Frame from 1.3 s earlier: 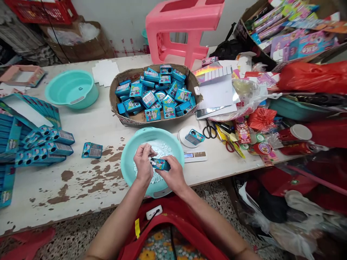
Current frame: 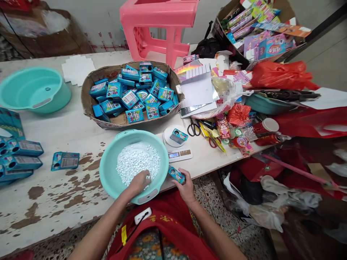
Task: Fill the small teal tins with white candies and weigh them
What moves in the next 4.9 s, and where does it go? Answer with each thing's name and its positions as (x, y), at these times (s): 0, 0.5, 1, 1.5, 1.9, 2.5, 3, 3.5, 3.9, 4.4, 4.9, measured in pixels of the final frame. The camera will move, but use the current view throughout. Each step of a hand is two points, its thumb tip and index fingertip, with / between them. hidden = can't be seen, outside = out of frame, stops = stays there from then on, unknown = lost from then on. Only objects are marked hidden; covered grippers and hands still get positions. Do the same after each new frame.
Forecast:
small teal candy tin: (178, 136) (179, 135) (148, 162) (169, 151) (179, 136) (177, 136) (180, 136) (168, 154) (150, 162) (133, 164) (55, 185)
left hand: (153, 179)/(151, 178) (142, 155)/(142, 158) (124, 144)/(126, 153) (137, 154)/(136, 156) (141, 168)/(140, 163) (143, 157)/(142, 154) (178, 137)/(182, 127) (142, 140)/(155, 138) (119, 154)/(128, 155) (126, 178)/(122, 158) (58, 182)/(46, 184)
right hand: (175, 180)/(180, 171) (178, 137)/(183, 132) (145, 167)/(147, 157) (168, 156)/(173, 146) (178, 138)/(183, 131) (198, 163)/(198, 161) (194, 163)/(194, 161) (169, 159)/(170, 148) (148, 170)/(150, 159) (133, 174)/(138, 162) (175, 166)/(180, 154)

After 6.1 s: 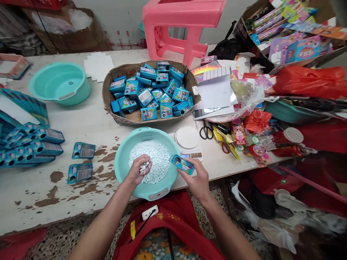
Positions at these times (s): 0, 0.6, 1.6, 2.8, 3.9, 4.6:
small teal candy tin: (182, 165) (161, 167) (193, 137) stops
small teal candy tin: (149, 113) (149, 113) (150, 114) (190, 172) (204, 171) (205, 170)
left hand: (150, 157)/(150, 163) (144, 144)/(148, 156) (152, 113)/(150, 106) (171, 169)/(170, 169) (190, 114)/(188, 123) (193, 108)/(188, 119)
right hand: (181, 168)/(184, 159) (158, 171)/(158, 162) (203, 138)/(211, 130) (192, 175)/(194, 167) (208, 171)/(210, 167) (209, 170)/(212, 167)

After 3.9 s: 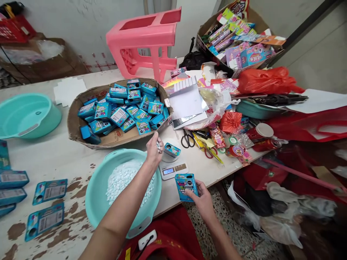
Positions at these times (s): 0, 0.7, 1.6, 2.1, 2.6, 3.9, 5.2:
small teal candy tin: (171, 150) (171, 150) (171, 150) (171, 150) (171, 150) (142, 146) (68, 191)
small teal candy tin: (187, 187) (190, 182) (181, 193) (188, 189) (191, 186) (192, 188) (153, 196)
left hand: (157, 132)/(158, 141) (159, 127)/(158, 137) (139, 186)/(132, 194) (170, 151)/(166, 152) (172, 144)/(168, 145) (138, 154)/(131, 142) (93, 197)/(89, 192)
right hand: (187, 189)/(191, 182) (190, 186)/(194, 181) (182, 198)/(186, 191) (187, 194)/(191, 188) (190, 190)/(194, 185) (194, 189)/(194, 181) (157, 188)/(159, 182)

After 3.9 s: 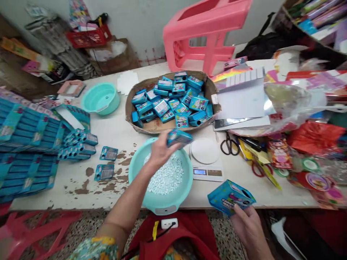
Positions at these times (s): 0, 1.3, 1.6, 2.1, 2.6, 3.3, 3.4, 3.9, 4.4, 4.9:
small teal candy tin: (179, 138) (118, 156) stops
small teal candy tin: (230, 198) (188, 185) (165, 186) (169, 173) (169, 160) (173, 158) (176, 160) (155, 174) (153, 172) (151, 172)
teal basin of white candies: (160, 174) (159, 175) (146, 181) (150, 176) (146, 174) (150, 168) stops
left hand: (178, 144)/(173, 131) (134, 168)/(131, 163) (120, 184)/(121, 179) (124, 184)/(124, 180) (157, 174)/(154, 168) (152, 172)/(155, 173) (146, 166)/(151, 168) (128, 157)/(133, 160) stops
right hand: (232, 200)/(231, 191) (189, 182)/(190, 177) (167, 188)/(170, 178) (169, 170)/(172, 164) (168, 158)/(170, 154) (172, 159)/(176, 154) (173, 164)/(178, 157) (153, 180)/(156, 171) (152, 178)/(154, 171) (150, 178)/(152, 171)

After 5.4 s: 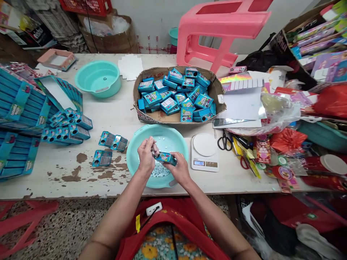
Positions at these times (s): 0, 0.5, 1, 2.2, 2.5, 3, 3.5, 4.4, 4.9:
small teal candy tin: (165, 157) (179, 149) (178, 149) (163, 158) (163, 159) (164, 159) (171, 156) (165, 163) (167, 161)
left hand: (151, 137)/(154, 142) (181, 159)/(180, 158) (157, 173)/(155, 172) (149, 140)/(149, 147) (147, 139)/(149, 143) (151, 140)/(155, 144) (160, 171)/(156, 162) (154, 142)/(153, 152) (152, 138)/(153, 151)
right hand: (166, 163)/(168, 156) (179, 152)/(185, 147) (175, 153)/(181, 147) (161, 164)/(163, 157) (161, 164)/(164, 157) (163, 164)/(166, 156) (170, 163)/(174, 156) (166, 168)/(168, 161) (168, 167)/(170, 159)

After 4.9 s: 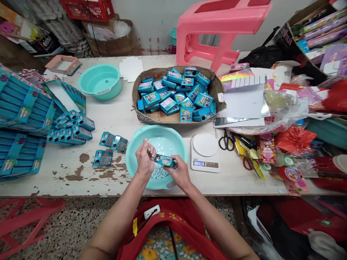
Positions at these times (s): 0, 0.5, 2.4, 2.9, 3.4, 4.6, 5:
small teal candy tin: (165, 161) (208, 145) (210, 141) stops
small teal candy tin: (187, 114) (187, 114) (180, 156) (176, 155) (181, 153) (166, 161) (166, 159)
left hand: (147, 138)/(148, 151) (165, 128)/(164, 126) (166, 166)/(166, 168) (168, 168)/(163, 163) (165, 157)/(165, 160) (152, 140)/(154, 145) (156, 140)/(157, 144)
right hand: (165, 166)/(167, 158) (209, 146)/(214, 143) (182, 156)/(190, 151) (175, 155)/(180, 152) (182, 152)/(185, 149) (160, 164)/(163, 157) (162, 163)/(164, 155)

